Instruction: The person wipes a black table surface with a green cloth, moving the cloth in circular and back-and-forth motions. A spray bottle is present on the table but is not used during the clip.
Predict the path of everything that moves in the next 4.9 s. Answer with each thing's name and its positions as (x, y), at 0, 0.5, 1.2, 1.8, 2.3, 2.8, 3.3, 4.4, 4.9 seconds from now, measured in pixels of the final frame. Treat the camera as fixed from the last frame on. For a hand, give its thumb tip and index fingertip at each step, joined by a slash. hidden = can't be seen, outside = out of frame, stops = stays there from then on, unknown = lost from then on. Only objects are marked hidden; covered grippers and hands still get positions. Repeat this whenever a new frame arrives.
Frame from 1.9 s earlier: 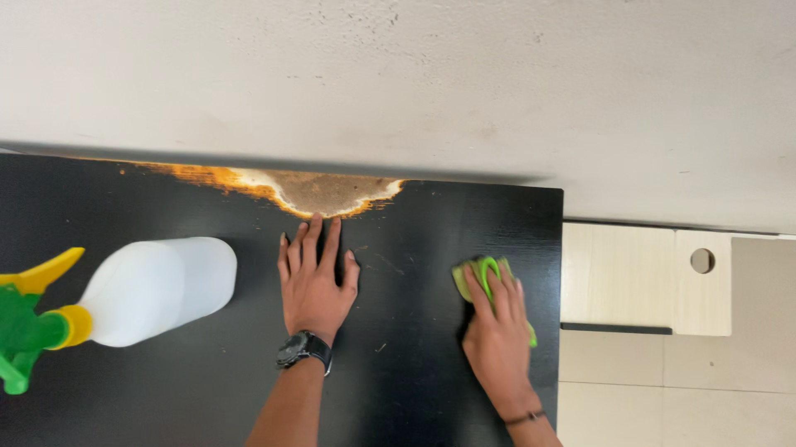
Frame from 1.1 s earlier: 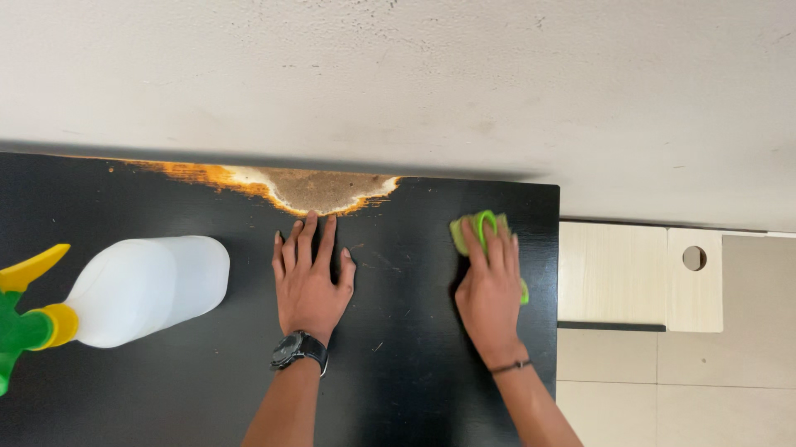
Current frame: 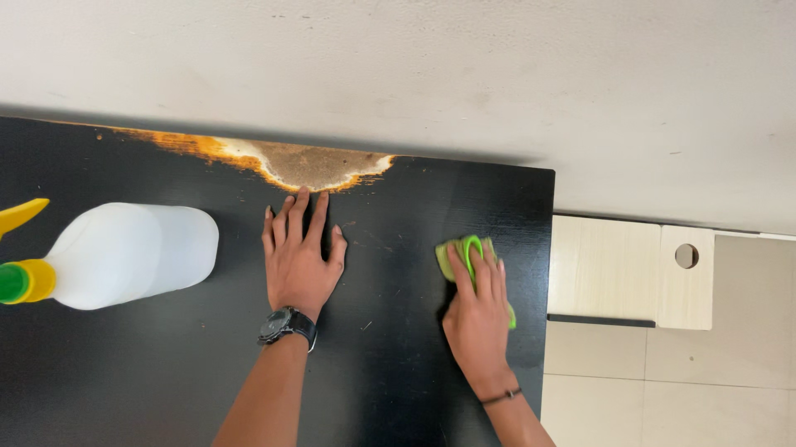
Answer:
green cloth: (470, 262) (524, 225) (496, 325) (472, 255) (511, 343) (484, 268) (506, 354) (507, 340) (535, 217)
right hand: (464, 291)/(454, 250) (517, 248)/(513, 208) (493, 345)/(482, 306) (463, 279)/(459, 238) (511, 367)/(500, 330) (475, 288)/(473, 250) (506, 380)/(496, 342) (503, 364)/(495, 326) (528, 243)/(524, 202)

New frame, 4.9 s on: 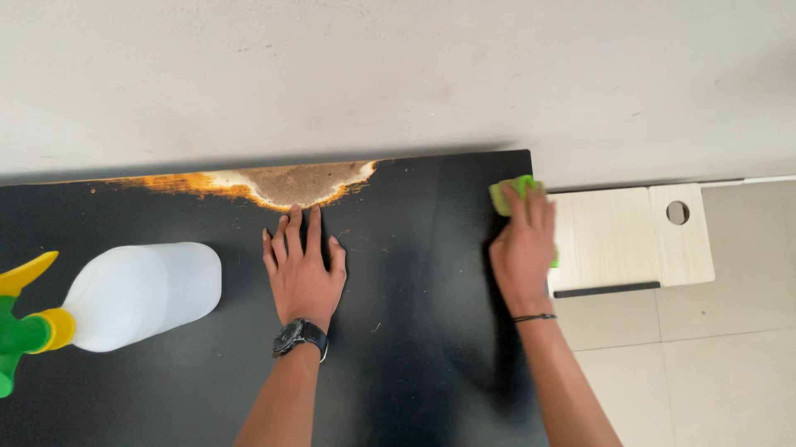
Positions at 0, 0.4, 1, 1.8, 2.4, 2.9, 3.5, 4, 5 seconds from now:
green cloth: (520, 200) (451, 268) (512, 205) (522, 256) (463, 227) (527, 220) (461, 235) (517, 210) (522, 284)
right hand: (518, 225)/(507, 187) (455, 298)/(434, 261) (514, 229)/(501, 193) (528, 279)/(509, 245) (466, 255)/(447, 217) (535, 245)/(516, 209) (465, 265)/(444, 228) (515, 231)/(507, 196) (515, 297)/(514, 272)

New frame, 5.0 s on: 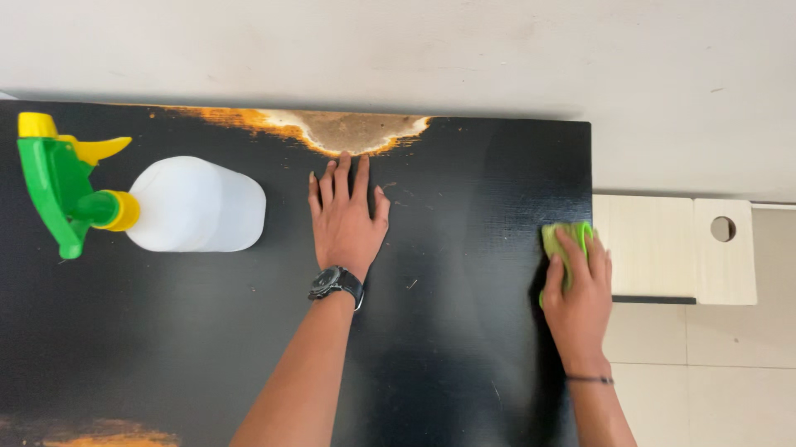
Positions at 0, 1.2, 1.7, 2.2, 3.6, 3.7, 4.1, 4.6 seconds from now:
green cloth: (567, 246) (566, 240) (526, 321) (588, 284) (503, 303) (506, 329) (576, 318) (512, 299)
left hand: (377, 192)/(361, 158) (387, 295)/(380, 259) (391, 301)/(384, 265) (390, 302)/(383, 268) stops
right hand: (557, 259)/(560, 234) (549, 251)/(556, 227) (511, 340)/(515, 312) (576, 294)/(582, 265) (494, 326)/(491, 295) (498, 354)/(494, 323) (574, 339)/(569, 309) (503, 318)/(500, 290)

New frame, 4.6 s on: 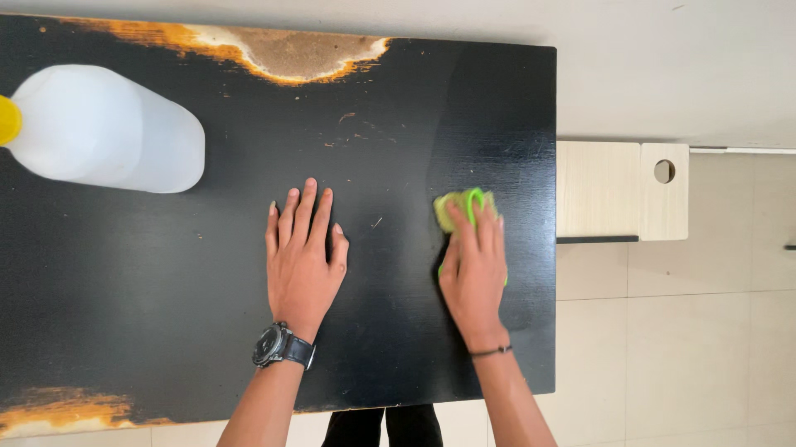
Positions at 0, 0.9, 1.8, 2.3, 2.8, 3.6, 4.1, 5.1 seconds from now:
green cloth: (465, 214) (494, 190) (525, 224) (454, 290) (525, 258) (512, 354) (506, 263) (511, 274)
left hand: (334, 228)/(325, 192) (334, 227)/(327, 190) (333, 309)/(326, 276) stops
right hand: (457, 236)/(453, 204) (485, 213)/(484, 177) (525, 246)/(517, 212) (453, 319)/(440, 286) (523, 279)/(519, 248) (507, 379)/(497, 349) (497, 286)/(497, 252) (507, 297)/(499, 259)

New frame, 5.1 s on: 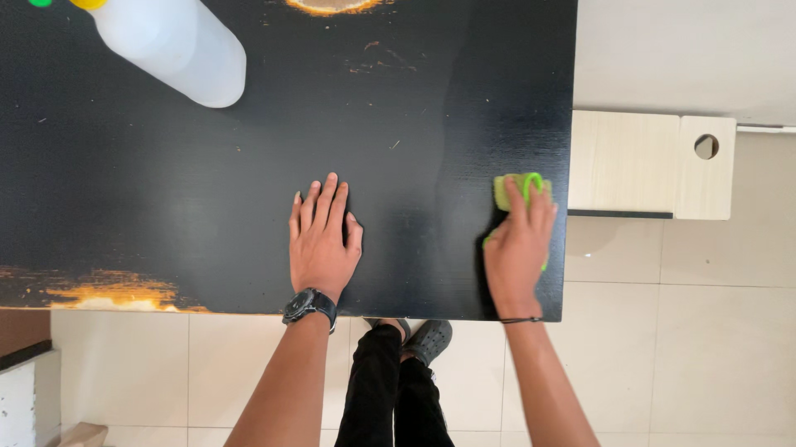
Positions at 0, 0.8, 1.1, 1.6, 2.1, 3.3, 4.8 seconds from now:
green cloth: (521, 196) (566, 216) (521, 157) (518, 246) (513, 149) (453, 224) (447, 279)
left hand: (348, 216)/(342, 187) (346, 217)/(340, 186) (345, 220)/(340, 188) (344, 218)/(339, 186) (343, 216)/(338, 184) (342, 219)/(334, 186) (304, 212)/(299, 180)
right hand: (515, 220)/(510, 180) (566, 237)/(556, 202) (519, 181)/(510, 144) (517, 271)/(504, 238) (511, 174)/(500, 132) (450, 252)/(436, 214) (453, 302)/(437, 274)

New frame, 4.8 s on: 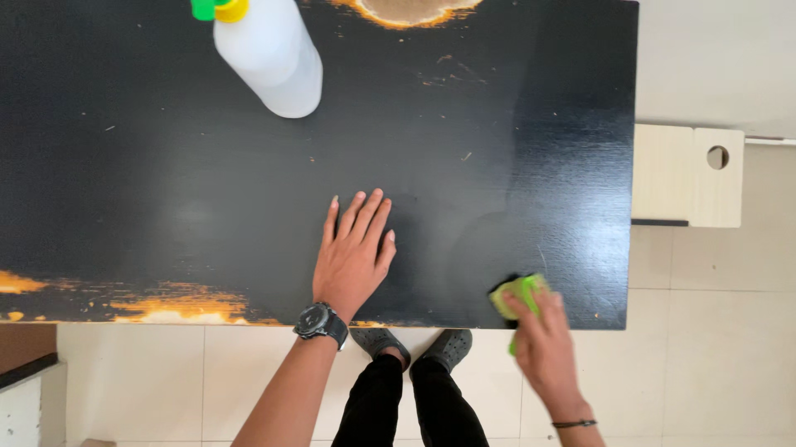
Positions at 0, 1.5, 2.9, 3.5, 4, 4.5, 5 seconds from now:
green cloth: (520, 299) (532, 226) (470, 283) (578, 266) (553, 223) (530, 282) (584, 233)
right hand: (526, 322)/(511, 295) (530, 249)/(524, 214) (460, 310)/(454, 280) (577, 286)/(571, 256) (551, 246)/(546, 209) (533, 309)/(519, 277) (589, 256)/(579, 223)

